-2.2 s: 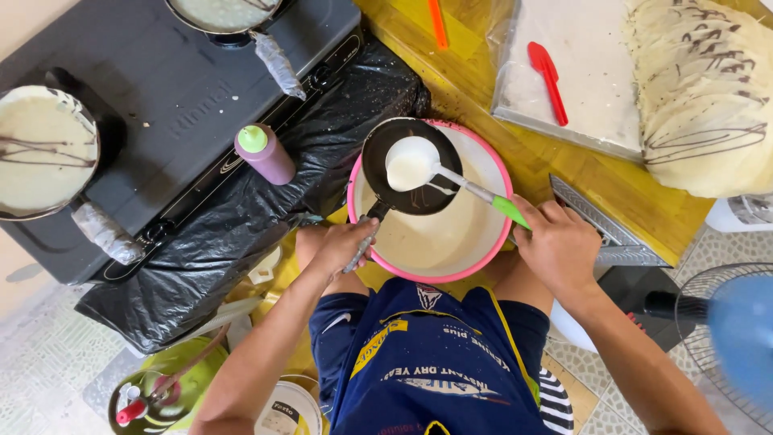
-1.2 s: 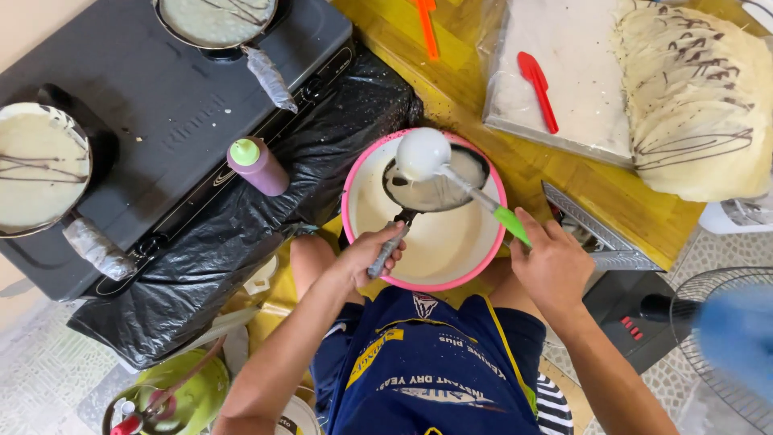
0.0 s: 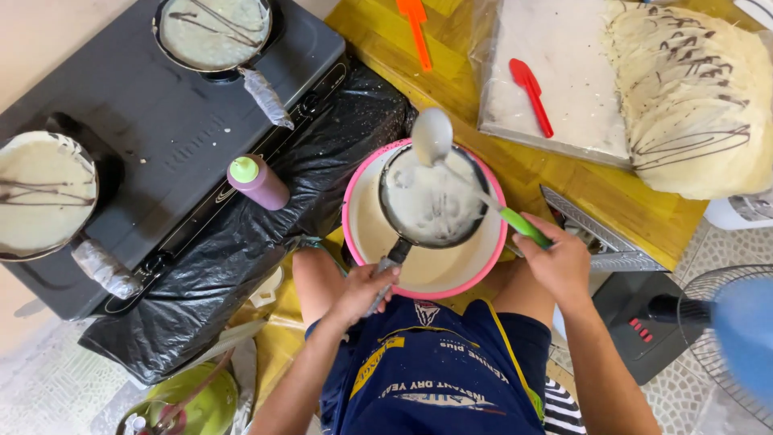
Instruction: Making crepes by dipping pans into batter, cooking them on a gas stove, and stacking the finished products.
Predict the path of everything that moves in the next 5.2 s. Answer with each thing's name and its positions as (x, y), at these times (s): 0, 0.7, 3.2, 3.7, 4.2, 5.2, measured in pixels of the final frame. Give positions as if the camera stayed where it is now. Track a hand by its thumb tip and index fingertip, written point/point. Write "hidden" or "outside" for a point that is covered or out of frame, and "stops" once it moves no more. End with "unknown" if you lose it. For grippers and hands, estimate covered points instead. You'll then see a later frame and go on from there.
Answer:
small black crepe pan with wrapped handle: (432, 196) (413, 201) hidden hidden (45, 191) (45, 191)
small black crepe pan with wrapped handle: (36, 196) (36, 196) outside outside (188, 190) (431, 241)
ladle with green handle: (481, 193) (466, 272) (483, 284) stops
chocolate squeeze bottle with green cap: (258, 182) (258, 182) (258, 182) (258, 182) (332, 204) (493, 251)
left hand: (398, 268)/(394, 284) (363, 266)/(354, 271) unknown
right hand: (517, 242)/(523, 219) (485, 287)/(490, 284) (673, 79)/(692, 55) (647, 54)/(663, 23) (326, 262)/(308, 280) (472, 274)/(487, 235)

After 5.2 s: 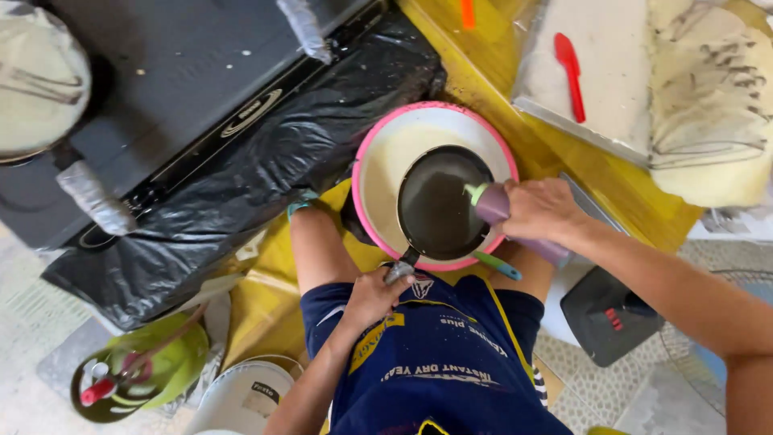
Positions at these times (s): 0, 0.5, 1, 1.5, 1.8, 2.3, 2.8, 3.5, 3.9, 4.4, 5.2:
small black crepe pan with wrapped handle: (448, 203) (474, 190) (74, 169) (381, 162) (414, 176) (423, 159) (399, 132) (466, 149) (488, 171) (509, 164) (467, 175)
ladle with green handle: (488, 260) (488, 260) (480, 252) (472, 244) (501, 216) (518, 209) (504, 151) (510, 167) (526, 179) (525, 165) (489, 239)
chocolate squeeze bottle with green cap: (513, 220) (565, 268) (283, 121) (269, 121) stops
left hand: (410, 276)/(397, 288) (430, 268)/(416, 274) (229, 297)/(239, 293) (356, 262)/(348, 275) (373, 246)/(348, 259) (383, 218)/(359, 229) (375, 201)/(372, 226) (425, 190)/(422, 214) (434, 234)/(421, 246) (455, 253)/(451, 263) (385, 224)/(373, 213)
right hand: (488, 241)/(504, 205) (527, 262)/(553, 239) (279, 150)/(297, 103) (482, 248)/(491, 240) (529, 235)/(527, 234) (570, 245)/(564, 225) (547, 200)/(547, 174) (541, 223)/(547, 194) (545, 230)/(553, 206) (556, 234)/(565, 204) (517, 261)/(517, 266)

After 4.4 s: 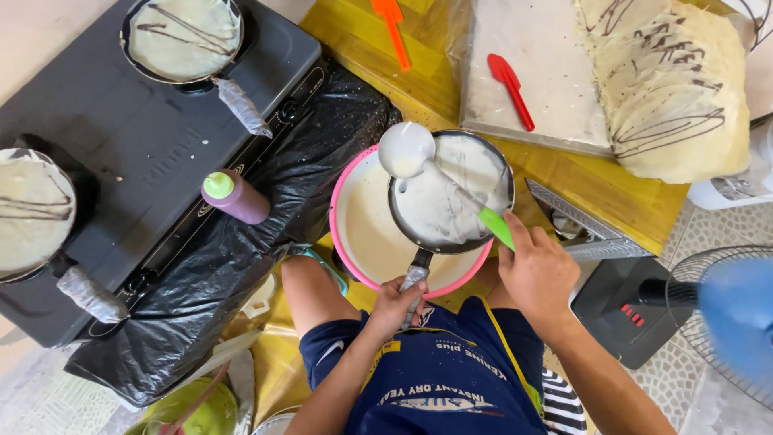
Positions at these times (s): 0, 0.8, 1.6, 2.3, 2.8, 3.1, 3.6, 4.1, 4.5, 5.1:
small black crepe pan with wrapped handle: (184, 34) (184, 34) (184, 34) outside outside outside outside (162, 218) (163, 260) (441, 222)
small black crepe pan with wrapped handle: (451, 191) (411, 209) (378, 186) (179, 28) (193, 38) stops
ladle with green handle: (459, 191) (463, 260) (472, 278) stops
chocolate squeeze bottle with green cap: (237, 197) (237, 197) (237, 197) (237, 197) (237, 197) (237, 197) (237, 197) (258, 187) (275, 178) (527, 259)
left hand: (424, 281)/(424, 291) (349, 268)/(337, 259) (373, 267)/(364, 279) (223, 100)/(241, 112) (203, 115)/(221, 118) unknown
right hand: (509, 248)/(507, 219) (495, 276)/(497, 281) (307, 149)/(313, 132) (475, 92)/(443, 80) (653, 78)/(683, 45) (648, 86)/(668, 51) (634, 55)/(648, 6) (306, 240)/(313, 260) (262, 191)/(280, 150) (502, 276)/(515, 237)

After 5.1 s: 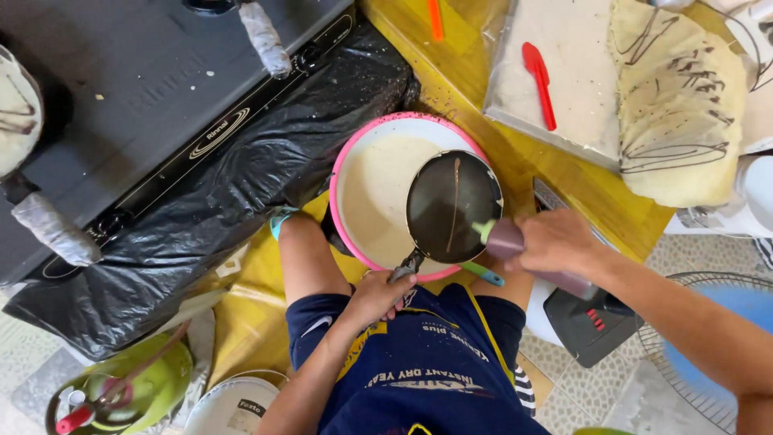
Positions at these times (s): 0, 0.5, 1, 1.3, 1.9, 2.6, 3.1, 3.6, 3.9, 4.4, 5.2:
small black crepe pan with wrapped handle: (454, 207) (260, 141) (258, 182) (419, 160) (575, 269) (597, 423) (588, 411) (593, 396) (595, 369) (621, 355) (542, 220)
chocolate squeeze bottle with green cap: (534, 256) (403, 145) (303, 146) (247, 146) stops
red spatula: (540, 83) (540, 83) (540, 83) (528, 109) (599, 336) outside (569, 431) (579, 430) (580, 395) (643, 403) (589, 263)
left hand: (412, 279)/(404, 295) (298, 269)/(304, 288) (286, 306)/(302, 317) (376, 257)/(370, 281) (494, 300)/(475, 310) (530, 400)/(503, 392) (528, 399)/(497, 370) (528, 385)/(496, 363) (525, 363)/(493, 354) (529, 352)/(506, 348) (438, 282)/(423, 296)
right hand: (506, 269)/(521, 233) (384, 165)/(407, 121) (401, 126)/(405, 92) (541, 134)/(544, 112) (569, 344)/(569, 335) outside (537, 416)/(522, 409) (538, 426)/(526, 426) (549, 402)/(538, 413) (601, 417)/(597, 429) (559, 289)/(560, 272)

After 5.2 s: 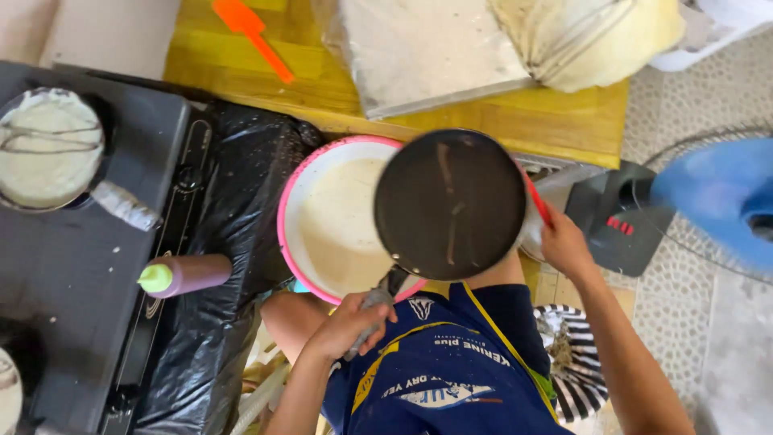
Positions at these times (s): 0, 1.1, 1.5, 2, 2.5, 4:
small black crepe pan with wrapped handle: (451, 204) (330, 241) (322, 232) (294, 224) (323, 192) (360, 244)
ladle with green handle: hidden (450, 220) (410, 224) (368, 195) (387, 222) (440, 244)
red spatula: (539, 203) (416, 63) stops
left hand: (393, 308)/(393, 322) (317, 323)/(303, 337) (319, 303)/(326, 319) (310, 303)/(331, 315) (337, 266)/(355, 280) (309, 328)/(312, 330)
right hand: (548, 225)/(545, 205) (504, 218)/(500, 213) (484, 239)/(465, 217) (444, 217)/(418, 203) (458, 247)/(432, 228) (480, 254)/(474, 241)

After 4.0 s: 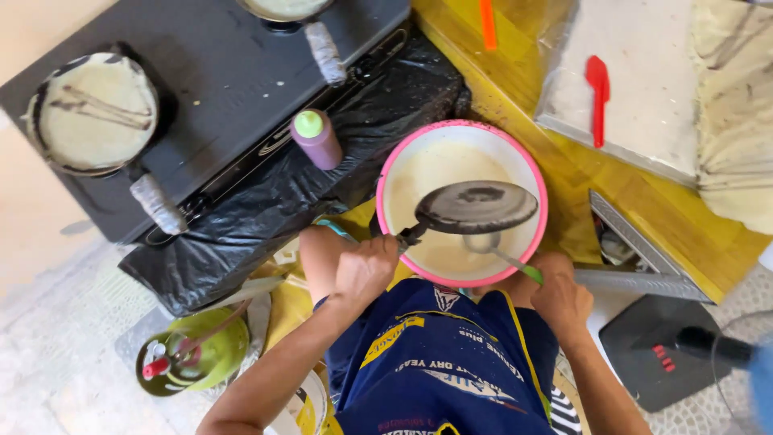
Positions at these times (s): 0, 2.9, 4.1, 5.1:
small black crepe pan with wrapped handle: (93, 114) outside (436, 208) (187, 169)
small black crepe pan with wrapped handle: (476, 207) hidden (125, 108) (125, 108)
ladle with green handle: (507, 259) (522, 278) stops
chocolate squeeze bottle with green cap: (316, 139) (316, 139) (512, 242) (323, 141)
left hand: (385, 245)/(385, 249) (326, 215)/(302, 223) (409, 287)/(402, 305) (288, 281)/(304, 312)
right hand: (547, 287)/(543, 274) (759, 97)/outside (477, 254)/(495, 216) (318, 164)/(333, 121)

